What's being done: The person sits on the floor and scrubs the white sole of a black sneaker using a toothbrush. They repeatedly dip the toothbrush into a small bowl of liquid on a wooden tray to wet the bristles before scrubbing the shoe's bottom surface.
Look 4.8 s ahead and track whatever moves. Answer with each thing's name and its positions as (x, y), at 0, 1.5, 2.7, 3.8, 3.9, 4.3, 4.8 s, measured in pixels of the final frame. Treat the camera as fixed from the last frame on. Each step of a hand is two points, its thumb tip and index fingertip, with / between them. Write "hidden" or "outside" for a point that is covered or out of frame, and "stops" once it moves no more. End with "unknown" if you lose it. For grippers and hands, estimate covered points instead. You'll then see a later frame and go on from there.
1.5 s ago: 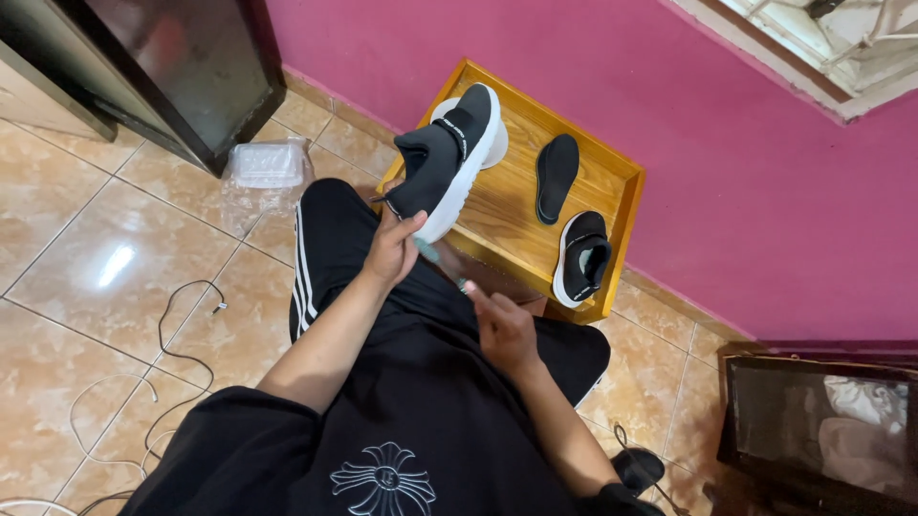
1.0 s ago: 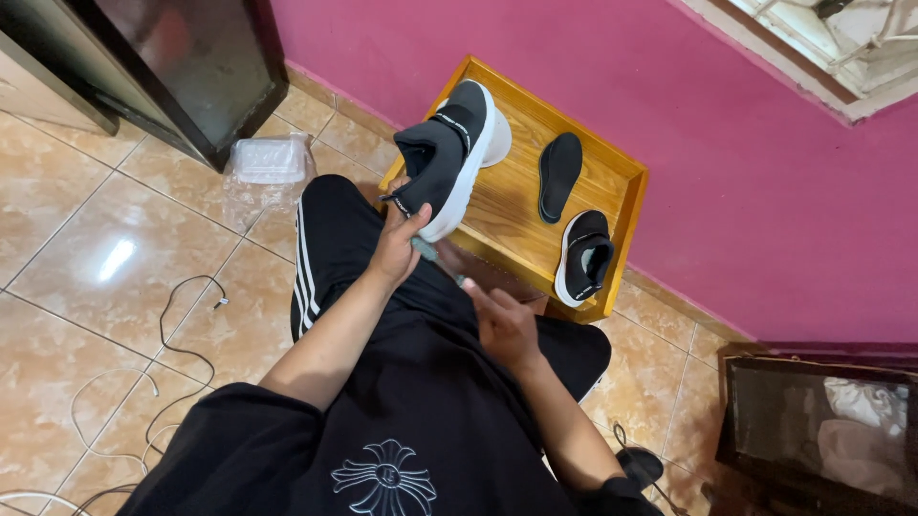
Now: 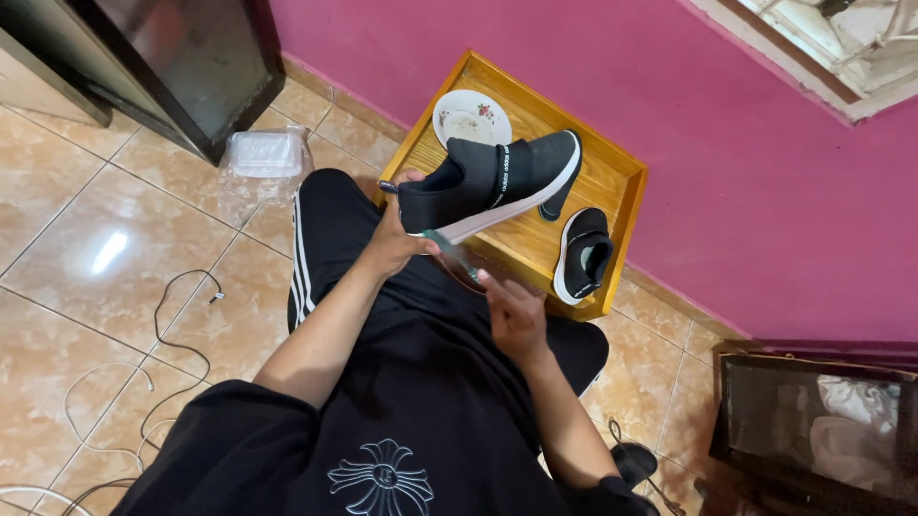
black sneaker with white sole: (485, 183) (448, 214) (473, 188) (446, 189) (450, 198) (486, 213) (520, 207)
teal toothbrush: (456, 258) (552, 218) (445, 265) (533, 227) (543, 218) (579, 236) (612, 236)
left hand: (446, 252)/(417, 173) (390, 247)/(396, 162) (419, 197)/(419, 190) (453, 205)/(452, 194) (467, 202)/(465, 191) (475, 214)/(476, 191) (481, 251)/(471, 194)
right hand: (489, 289)/(477, 274) (561, 263)/(563, 238) (469, 305)/(460, 280) (490, 267)/(533, 234) (475, 259)/(522, 233) (482, 243)/(532, 243) (596, 231)/(585, 226)

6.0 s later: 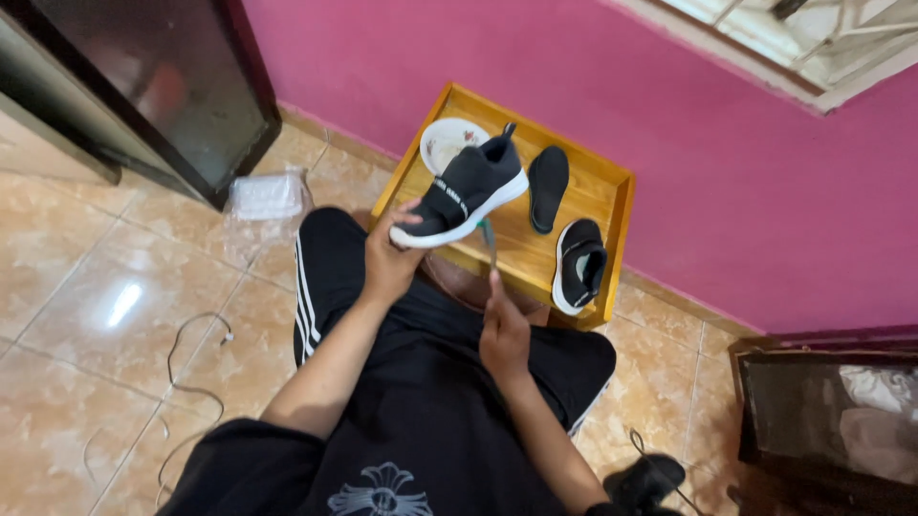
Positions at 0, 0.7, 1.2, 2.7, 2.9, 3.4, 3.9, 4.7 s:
black sneaker with white sole: (463, 193) (472, 202) (474, 201) (481, 206) (489, 213) (493, 209) (491, 211) (465, 207)
teal toothbrush: (491, 249) (542, 236) (496, 257) (503, 256) (553, 246) (538, 249) (509, 259) (543, 247)
left hand: (436, 236)/(420, 224) (437, 247)/(415, 229) (439, 245)/(414, 227) (447, 250)/(422, 230) (452, 256)/(427, 233) (454, 251)/(428, 230) (451, 251)/(424, 223) (418, 229)/(384, 215)
right hand: (493, 299)/(495, 262) (540, 285)/(542, 254) (504, 302)/(494, 274) (506, 308)/(504, 278) (544, 292)/(550, 262) (538, 292)/(538, 258) (513, 301)/(517, 267) (540, 291)/(550, 259)

